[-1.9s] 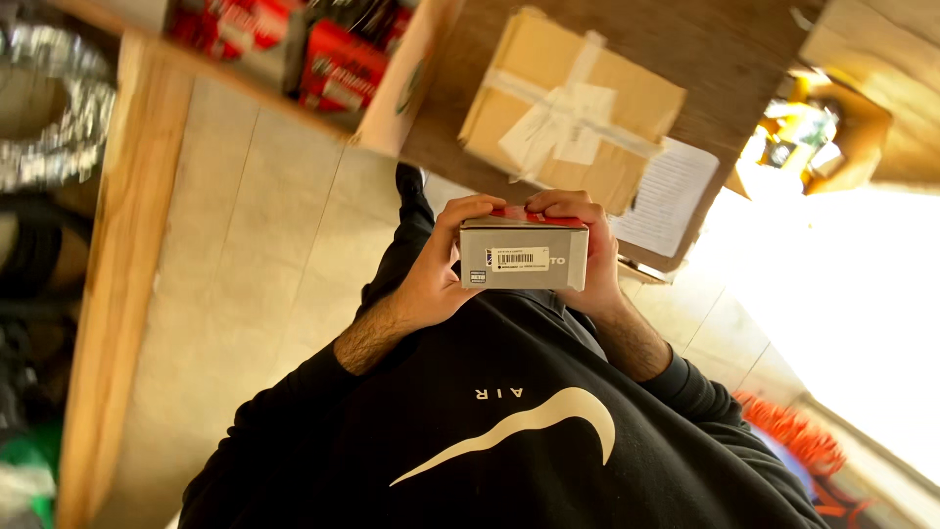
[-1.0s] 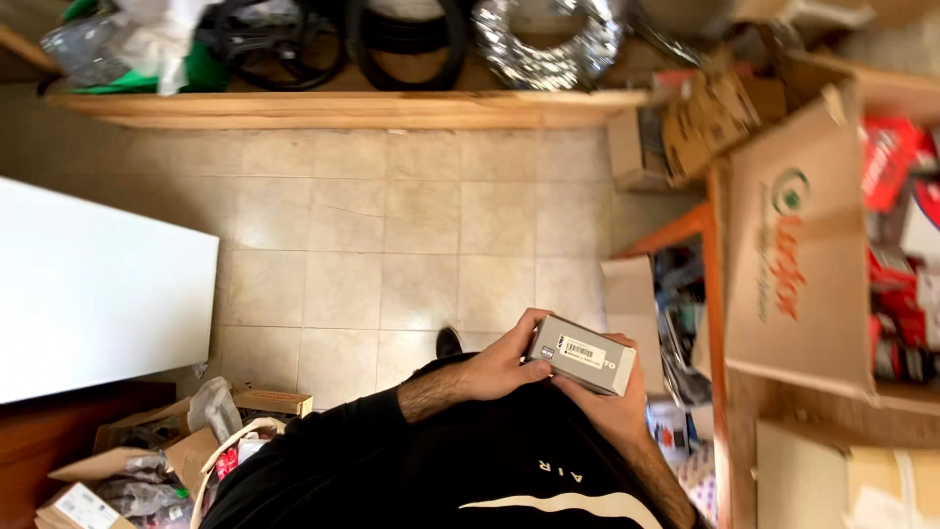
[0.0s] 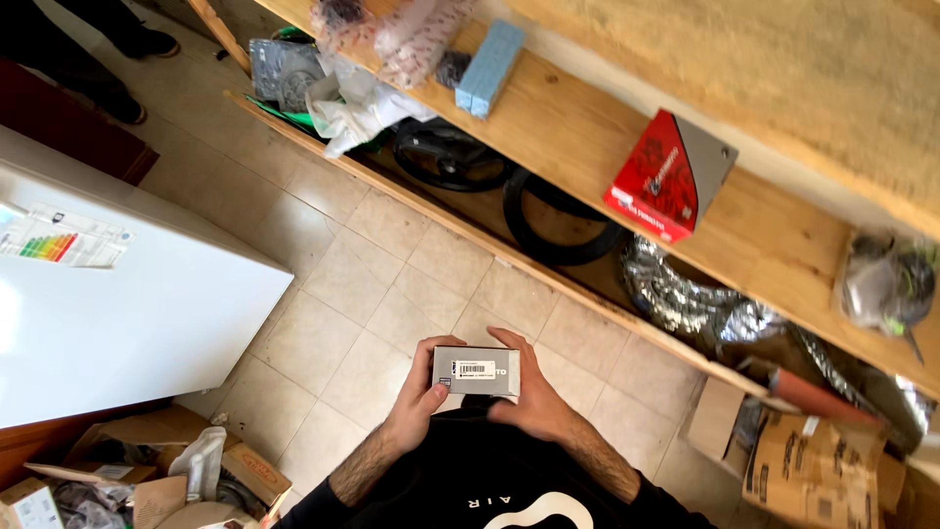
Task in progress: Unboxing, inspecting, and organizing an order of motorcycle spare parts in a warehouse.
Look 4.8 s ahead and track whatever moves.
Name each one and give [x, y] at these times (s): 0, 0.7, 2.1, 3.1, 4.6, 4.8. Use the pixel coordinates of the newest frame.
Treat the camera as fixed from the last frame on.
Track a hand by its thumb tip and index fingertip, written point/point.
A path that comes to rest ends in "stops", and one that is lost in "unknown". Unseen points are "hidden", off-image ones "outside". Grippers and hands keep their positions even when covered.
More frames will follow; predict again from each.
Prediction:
red and gray parts box: [476, 372] [532, 101] outside hidden hidden hidden
left hand: [446, 383]/[458, 346] [488, 138]/[486, 81] [565, 232]/[543, 239] [628, 489]/[622, 476] outside outside
right hand: [493, 406]/[494, 336] [523, 149]/[560, 92] [587, 238]/[592, 238] outside outside outside

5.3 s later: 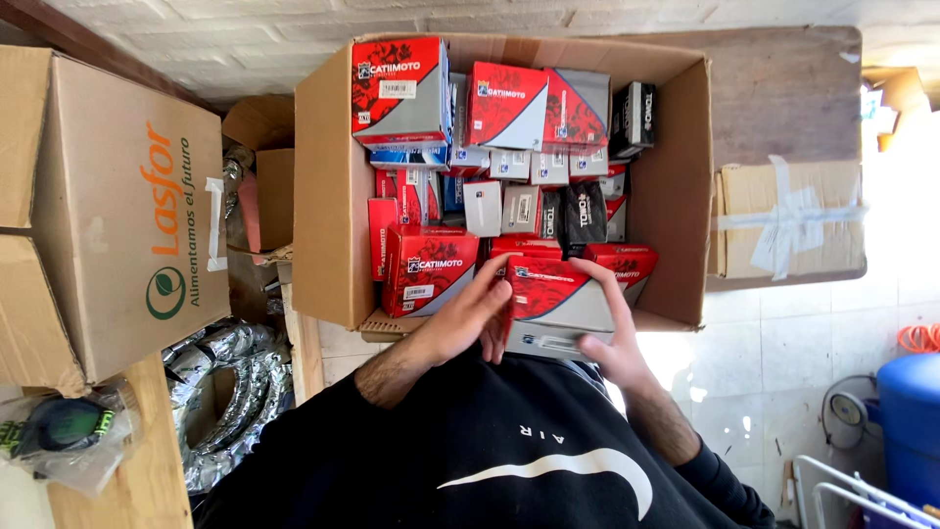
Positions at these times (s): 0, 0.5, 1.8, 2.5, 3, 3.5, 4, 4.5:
red and gray parts box: [558, 306] [594, 398] [786, 418] [820, 284] [833, 233] [836, 222] [838, 225] [853, 222]
clear plastic bag: hidden hidden hidden [821, 282] [828, 232] [814, 227] [807, 228] [866, 230]
motorcycle stator with wiring: hidden hidden hidden [821, 283] [828, 235] [815, 228] [807, 230] [866, 231]
left hand: [507, 292]/[514, 253] [565, 387]/[572, 358] [746, 336]/[738, 311] [803, 280]/[811, 229] [781, 227]/[763, 197] [822, 241]/[816, 196] [799, 263]/[816, 185] [800, 264]/[820, 187]
right hand: [572, 355]/[573, 259] [659, 419]/[599, 344] [878, 488]/[857, 379] [817, 309]/[853, 243] [883, 235]/[893, 178] [823, 241]/[816, 219] [814, 240]/[823, 230] [880, 229]/[878, 218]

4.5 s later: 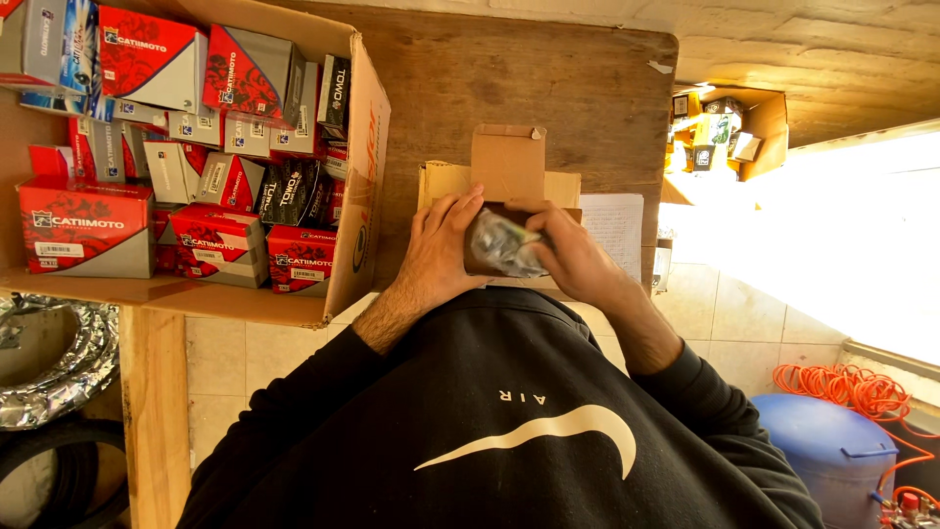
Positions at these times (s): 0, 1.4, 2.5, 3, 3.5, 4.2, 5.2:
red and gray parts box: [505, 235] [504, 214] stops
clear plastic bag: [505, 244] [500, 273] [493, 264] [476, 227] [518, 187] [498, 219] [498, 219]
motorcycle stator with wiring: [505, 245] [520, 263] [508, 270] [464, 242] [427, 245] [449, 239] [434, 290]
left hand: [493, 275]/[483, 194] [462, 244]/[444, 251] [505, 288]/[504, 271] [437, 254]/[437, 238] [399, 245]/[401, 234] [429, 243]/[430, 230] [423, 305]/[415, 284]
right hand: [518, 245]/[518, 233] [537, 255]/[525, 229] [550, 235]/[524, 233] [549, 208]/[533, 229] [528, 212]/[528, 203] [526, 250]/[526, 234] [502, 260]/[497, 248]

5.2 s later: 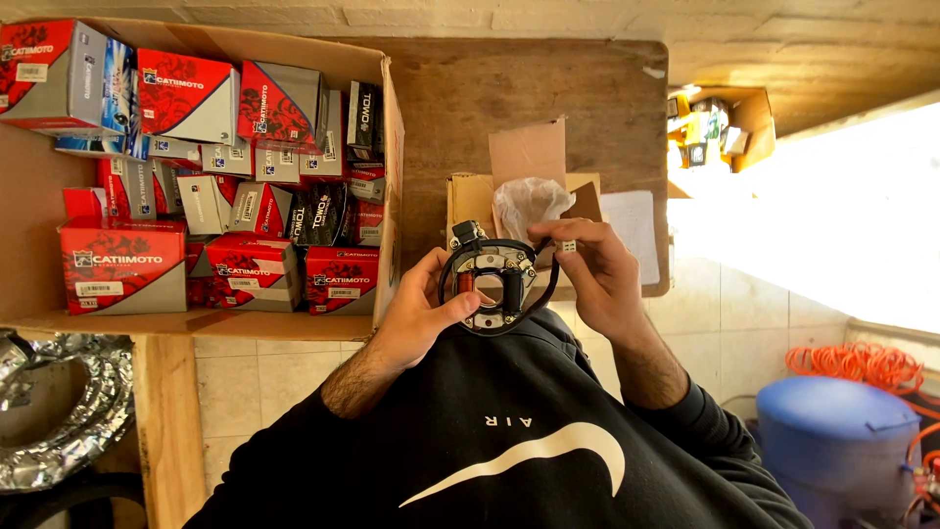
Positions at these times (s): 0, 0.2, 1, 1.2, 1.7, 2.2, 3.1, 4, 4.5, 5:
motorcycle stator with wiring: [491, 284] [478, 308] [564, 365] [579, 377] [604, 420] [644, 431] [568, 361] [527, 378] [533, 396] [540, 391]
left hand: [482, 299]/[468, 281] [467, 322]/[457, 303] [553, 377]/[534, 349] [574, 391]/[553, 364] [594, 431]/[569, 403] [630, 445]/[600, 407] [569, 385]/[552, 351] [522, 396]/[523, 341] [516, 362]/[504, 370] [513, 357]/[503, 363]
right hand: [555, 249]/[550, 237] [535, 274]/[529, 264] [626, 347]/[657, 358] [648, 356]/[647, 338] [679, 374]/[676, 377] [726, 401]/[719, 404] [654, 348]/[635, 357] [532, 354]/[557, 296] [514, 373]/[499, 331] [542, 351]/[524, 325]

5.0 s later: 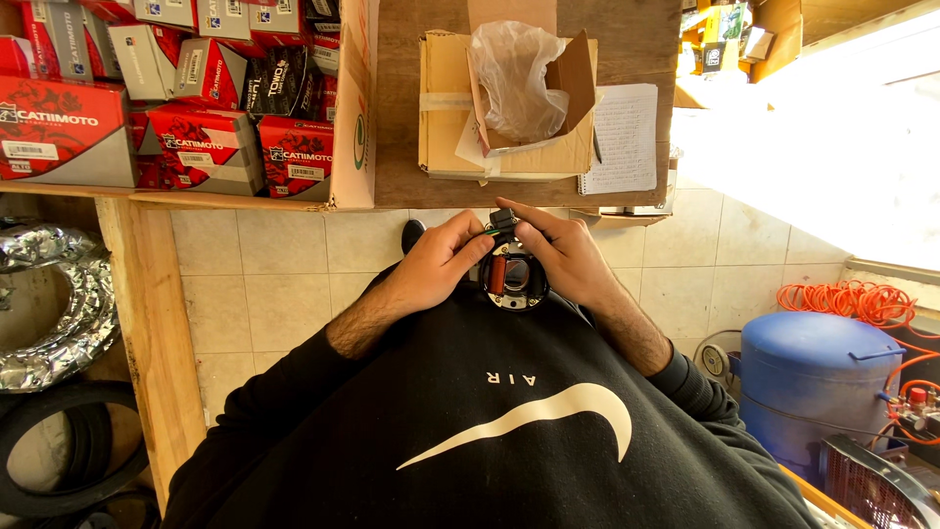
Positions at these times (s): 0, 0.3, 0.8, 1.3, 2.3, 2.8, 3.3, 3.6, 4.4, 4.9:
clear plastic bag: [517, 82] [517, 82] [517, 82] [517, 82] [544, 93] [603, 167] [567, 222] [571, 253] [528, 339] [495, 351]
motorcycle stator with wiring: [515, 273] [519, 274] [521, 257] [539, 243] [567, 255] [601, 282] [587, 318] [605, 330] [527, 363] [496, 340]
left hand: [488, 236]/[478, 245] [496, 242]/[484, 241] [490, 230]/[495, 224] [533, 257]/[526, 197] [515, 85]/[502, 83] [585, 230]/[577, 236] [587, 269]/[582, 277] [571, 310]/[573, 314] [490, 400]/[488, 399] [484, 430]/[474, 429]
right hand: [519, 229]/[502, 205] [523, 219]/[502, 202] [546, 205]/[529, 178] [561, 231]/[542, 170] [583, 246]/[543, 190] [615, 272]/[597, 233] [592, 305]/[586, 251] [606, 312]/[603, 295] [534, 367]/[543, 359] [499, 354]/[504, 339]

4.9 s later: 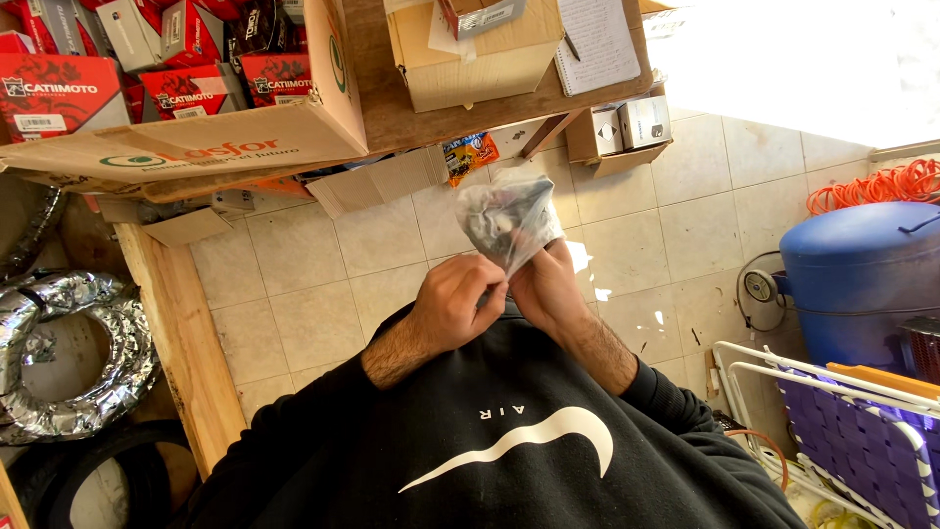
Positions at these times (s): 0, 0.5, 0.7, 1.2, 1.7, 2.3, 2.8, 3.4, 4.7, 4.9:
clear plastic bag: [508, 217] [491, 212] [504, 216] [484, 231] [482, 237] [493, 251] [492, 272] [492, 261] [474, 255] [468, 252]
motorcycle stator with wiring: [508, 219] [486, 208] [493, 204] [477, 233] [465, 241] [456, 259] [463, 279] [454, 275] [440, 266] [436, 262]
left hand: [510, 279]/[501, 285] [503, 284]/[491, 288] [500, 294]/[490, 295] [485, 222]/[460, 204] [481, 235]/[464, 202] [464, 248]/[458, 222] [469, 274]/[466, 250] [456, 265]/[455, 248] [444, 261]/[439, 233] [441, 261]/[435, 235]
right hand: [515, 232]/[517, 217] [488, 221]/[492, 197] [491, 210]/[499, 180] [486, 220]/[471, 191] [524, 235]/[551, 181] [546, 237]/[559, 217] [503, 223]/[520, 211] [544, 199]/[543, 196] [495, 229]/[506, 220] [545, 189]/[537, 205]

